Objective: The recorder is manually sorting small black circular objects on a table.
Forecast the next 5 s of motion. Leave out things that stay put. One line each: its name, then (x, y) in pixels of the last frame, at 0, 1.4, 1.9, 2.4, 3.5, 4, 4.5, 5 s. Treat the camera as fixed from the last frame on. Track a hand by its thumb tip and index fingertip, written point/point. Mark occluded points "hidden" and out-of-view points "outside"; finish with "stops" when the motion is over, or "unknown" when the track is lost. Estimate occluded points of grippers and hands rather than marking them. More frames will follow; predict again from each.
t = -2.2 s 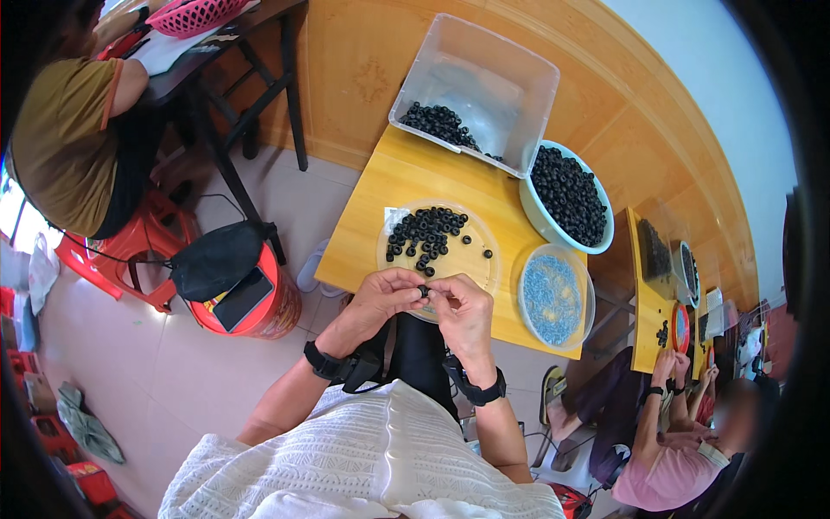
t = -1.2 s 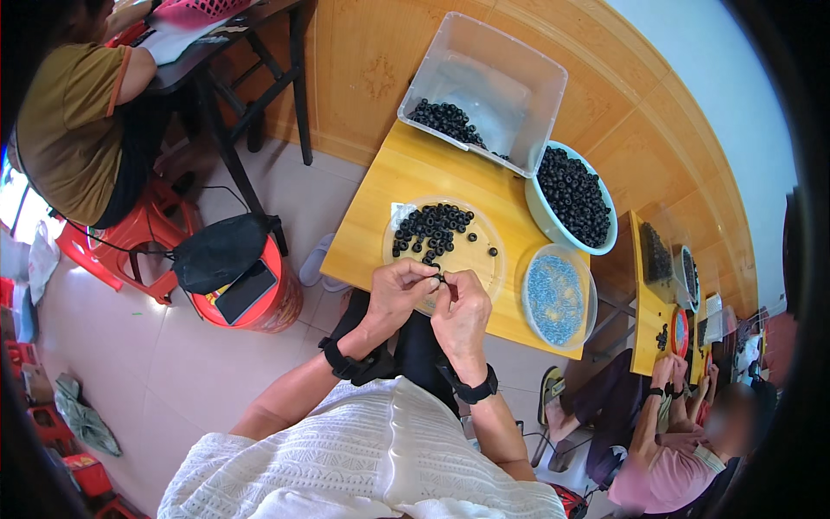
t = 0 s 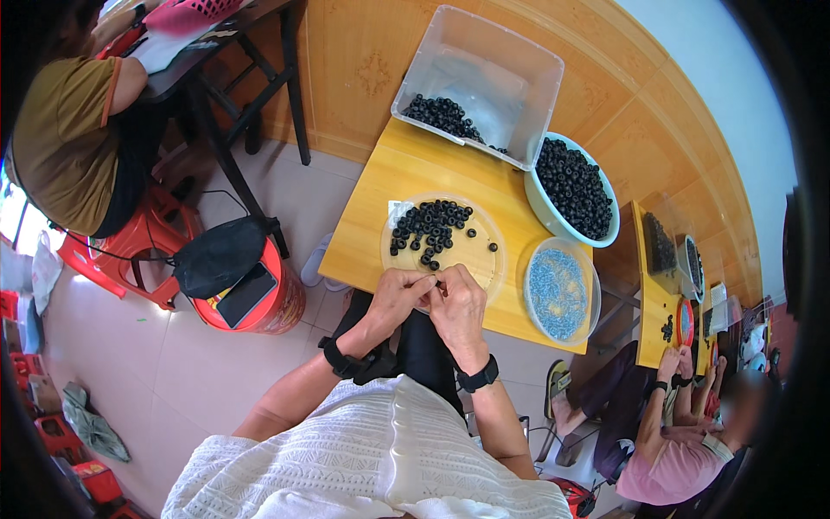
small black ring: (493, 247) (478, 261) hidden hidden (420, 299) (418, 285) (423, 289) (428, 299)
left hand: (430, 279)/(434, 293) (414, 279)/(418, 274) (408, 281)/(411, 275) (399, 282)/(405, 276) (421, 282)/(427, 287) (407, 271)/(424, 276) (416, 287)/(423, 278) (422, 300)/(427, 291)
right hand: (437, 283)/(440, 276) (478, 270)/(481, 260) (448, 285)/(446, 275) (437, 270)/(436, 263) (429, 295)/(430, 282) (444, 289)/(446, 284) (435, 298)/(433, 290) (432, 302)/(436, 298)

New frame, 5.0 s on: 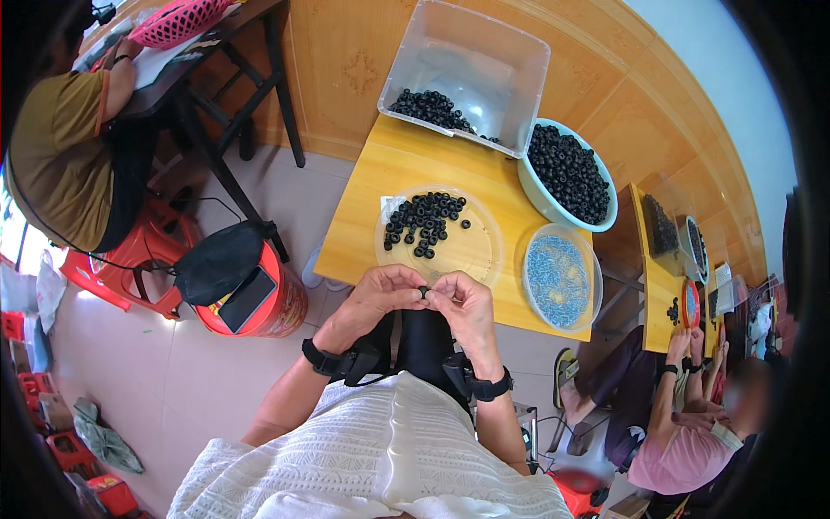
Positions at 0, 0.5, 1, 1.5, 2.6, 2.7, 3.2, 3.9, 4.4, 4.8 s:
small black ring: (423, 292) (407, 272) (406, 271) (406, 271) (413, 269) (414, 269) (416, 273) (418, 268) (418, 271) (422, 277)
small black ring: hidden hidden hidden (463, 240) (453, 254) (445, 260) hidden hidden hidden hidden
left hand: (418, 293)/(423, 284) (401, 273)/(406, 265) (399, 271)/(404, 264) (397, 271)/(404, 264) (404, 270)/(409, 262) (406, 268)/(410, 260) (409, 275)/(413, 264) (414, 272)/(415, 262) (414, 273)/(416, 263) (418, 281)/(420, 270)
right hand: (429, 294)/(432, 290) (464, 250)/(458, 241) (460, 235)/(453, 230) (475, 244)/(470, 237) (459, 255)/(453, 248) (450, 260)/(444, 256) (430, 275)/(427, 267) (429, 272)/(431, 265) (431, 272)/(432, 267) (434, 278)/(434, 276)

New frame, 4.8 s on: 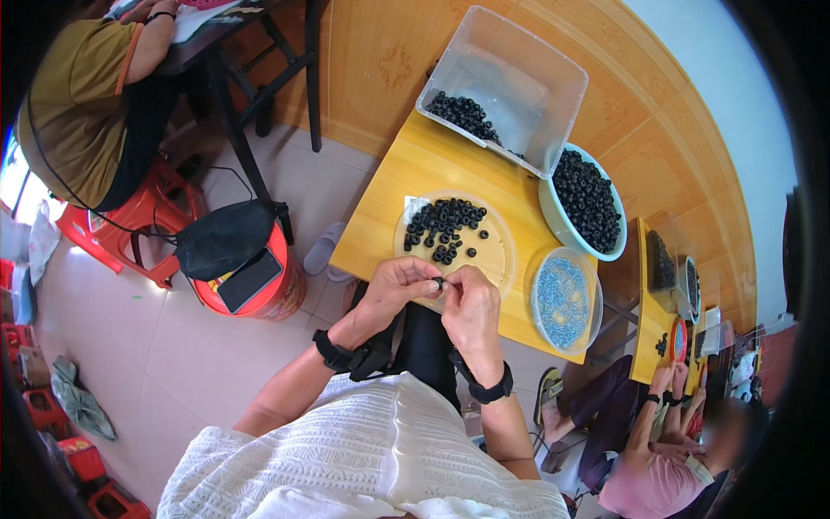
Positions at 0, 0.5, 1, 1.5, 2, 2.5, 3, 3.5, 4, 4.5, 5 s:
small black ring: (484, 234) (484, 234) (484, 234) (484, 234) (484, 234) (484, 234) (484, 234) (461, 258) (433, 287) stops
left hand: (435, 286)/(438, 275) (434, 279)/(435, 271) (434, 276)/(435, 270) (442, 281)/(447, 294) (442, 280)/(447, 296) (430, 270)/(433, 269) (426, 275)/(429, 271) (441, 296)/(445, 277) (431, 295)/(436, 283) stops
right hand: (452, 286)/(453, 284) (446, 279)/(447, 275) (439, 282)/(449, 273) (449, 287)/(456, 283) (447, 291)/(454, 288) (581, 223)/(593, 207) (486, 244)/(484, 230) (445, 284)/(450, 286) (497, 292)/(500, 288) (490, 294)/(491, 289) (478, 282)/(481, 275)

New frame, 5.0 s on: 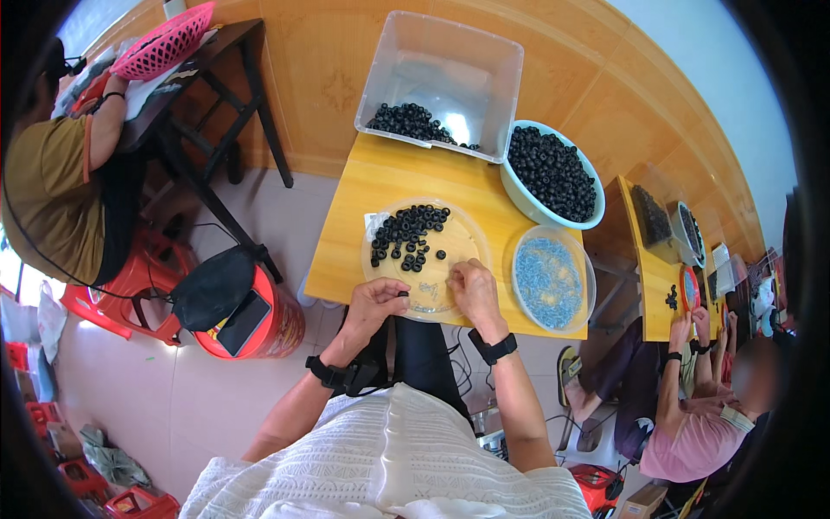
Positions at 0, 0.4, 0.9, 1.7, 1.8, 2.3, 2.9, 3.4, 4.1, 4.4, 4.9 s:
small black ring: (403, 293) (407, 292) (398, 290) (403, 294) (396, 297) (404, 294) (404, 288) (388, 290) stops
left hand: (405, 302)/(407, 290) (408, 301)/(409, 289) (393, 297)/(394, 285) (387, 288)/(402, 283) (384, 293)/(396, 285) (396, 293)/(404, 283) (397, 291)/(403, 282) (379, 289)/(386, 282) stops
right hand: (456, 281)/(457, 274) (464, 281)/(461, 273) (446, 283)/(447, 276) (449, 285)/(452, 275) (454, 282)/(457, 273) (417, 290)/(420, 287) (408, 304)/(411, 292) (436, 258)/(426, 249) (433, 260)/(432, 249) (436, 262)/(438, 251) (434, 271)/(431, 259)

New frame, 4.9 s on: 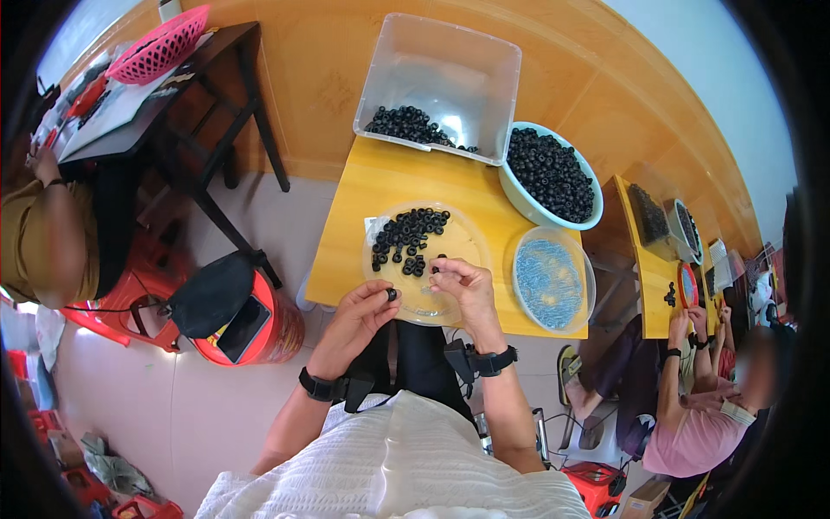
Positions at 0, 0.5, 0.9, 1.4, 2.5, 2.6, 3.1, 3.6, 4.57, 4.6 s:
small black ring: (392, 295) (400, 296) (401, 299) (394, 297) (400, 299) (399, 297) (402, 302) (398, 295) (410, 281) (412, 281)
small black ring: (436, 269) (413, 293) hidden hidden hidden hidden hidden hidden hidden hidden
left hand: (382, 293)/(388, 285) (390, 298)/(396, 287) (394, 301)/(398, 289) (389, 299)/(392, 288) (392, 301)/(397, 291) (392, 301)/(396, 291) (398, 305)/(400, 295) (395, 299)/(396, 291) (398, 279)/(405, 282) (398, 277)/(407, 283)
right hand: (436, 275)/(433, 263) (420, 295)/(417, 280) (416, 297)/(410, 282) (415, 297)/(411, 281) (417, 295)/(411, 277) (417, 296)/(411, 277) (413, 305)/(402, 286) (412, 294)/(413, 282) (412, 288)/(418, 277) (415, 288)/(420, 277)

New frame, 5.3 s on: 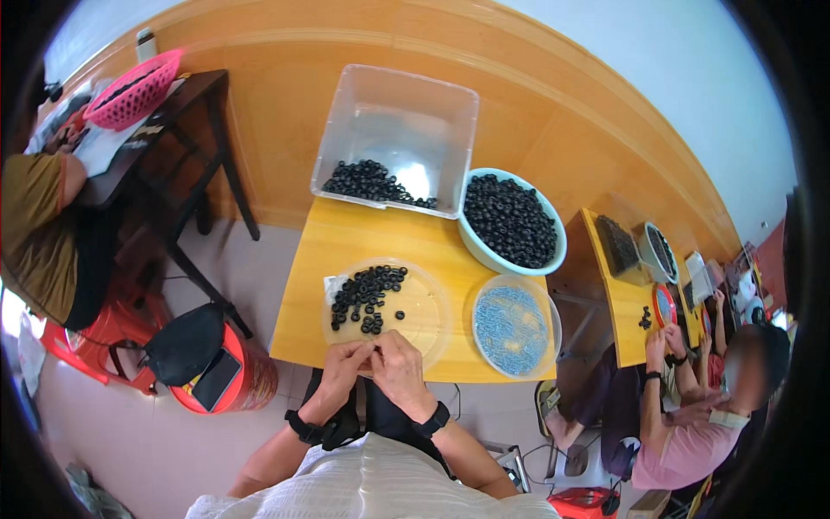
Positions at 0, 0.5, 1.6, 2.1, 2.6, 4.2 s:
small black ring: (399, 315) (399, 315) (368, 353) (349, 352) (348, 353) (362, 362)
left hand: (371, 344)/(379, 358) (354, 338)/(363, 332) (362, 357)/(363, 347) (343, 352)/(347, 347) (341, 353)/(345, 348) (352, 358)/(364, 354)
right hand: (378, 349)/(380, 346) (515, 251)/(517, 230) (375, 357)/(372, 347) (418, 343)/(417, 334) (410, 332)/(409, 325) (378, 359)/(374, 351)

